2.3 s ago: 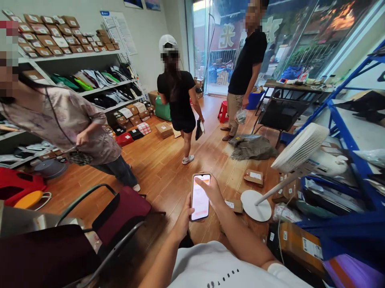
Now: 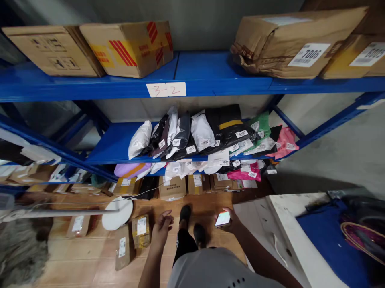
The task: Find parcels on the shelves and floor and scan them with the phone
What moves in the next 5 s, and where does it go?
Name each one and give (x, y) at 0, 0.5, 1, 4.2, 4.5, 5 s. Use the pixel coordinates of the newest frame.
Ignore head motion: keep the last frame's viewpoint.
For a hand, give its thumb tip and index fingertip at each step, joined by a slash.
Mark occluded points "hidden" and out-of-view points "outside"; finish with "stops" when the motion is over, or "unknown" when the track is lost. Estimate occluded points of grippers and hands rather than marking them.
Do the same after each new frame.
smartphone: (223, 218) (228, 212) (233, 211) hidden outside hidden
left hand: (172, 215)/(171, 212) (187, 202)/(186, 199) (215, 203)/(213, 199) unknown
right hand: (222, 207)/(222, 211) (229, 201)/(226, 204) (233, 202)/(229, 205) unknown

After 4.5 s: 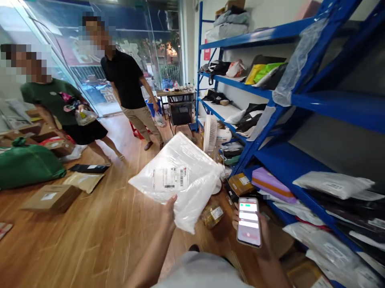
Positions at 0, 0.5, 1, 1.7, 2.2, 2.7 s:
smartphone: (248, 222) (228, 200) (223, 199) (221, 196) (188, 204) (110, 230)
white padded mailer: (177, 181) (165, 179) (161, 186) (168, 205) (133, 222) (13, 285)
left hand: (176, 195)/(177, 189) (170, 207)/(165, 190) (154, 203)/(154, 193) (172, 228)/(160, 218) outside/(111, 253) outside
right hand: (254, 209)/(242, 207) (235, 198)/(218, 188) (226, 197)/(217, 187) (222, 187)/(210, 190) (184, 198)/(179, 200) (93, 231)/(111, 221)

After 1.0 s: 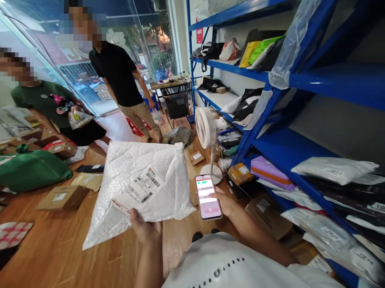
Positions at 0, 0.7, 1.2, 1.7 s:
smartphone: (208, 197) (207, 193) (176, 202) (103, 231)
white padded mailer: (142, 189) (148, 208) (115, 226) outside
left hand: (133, 207)/(135, 196) (149, 233)/(139, 222) outside/(95, 257) outside
right hand: (210, 195)/(203, 184) (208, 184)/(197, 187) (171, 197)/(169, 197) (83, 235)/(105, 222)

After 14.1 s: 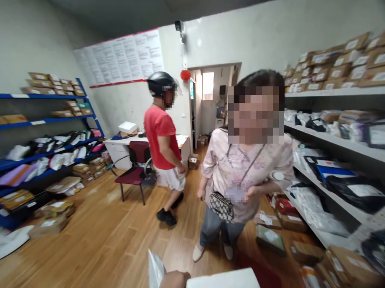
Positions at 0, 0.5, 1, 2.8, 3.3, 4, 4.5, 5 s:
smartphone: hidden (184, 242) (165, 176) hidden (176, 131) (169, 127) (167, 129) (165, 130)
white padded mailer: (155, 270) (91, 258) (104, 190) (160, 126) (166, 142) stops
white foam box with label: (223, 280) (162, 243) (149, 187) (176, 138) stops
left hand: outside (119, 239)/(128, 235) (131, 170)/(135, 171) (161, 114)/(161, 114) (165, 134)/(165, 134) (160, 130)/(162, 132) (161, 131)/(161, 132) (166, 128)/(167, 131)

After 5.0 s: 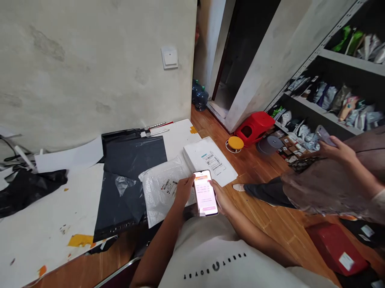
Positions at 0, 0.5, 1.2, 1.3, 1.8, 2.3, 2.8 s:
smartphone: (205, 193) (202, 196) (194, 201) (193, 201) (189, 200) (189, 200) (194, 197)
left hand: (194, 175)/(199, 182) (179, 205)/(177, 192) (168, 204)/(166, 193) (168, 204)/(166, 192) (169, 203)/(168, 190) (168, 202)/(169, 190) (170, 199)/(171, 189)
right hand: (209, 182)/(206, 183) (209, 186)/(204, 187) (200, 190)/(195, 191) (199, 190)/(194, 191) (195, 189)/(189, 191) (194, 189)/(189, 191) (201, 185)/(195, 186)

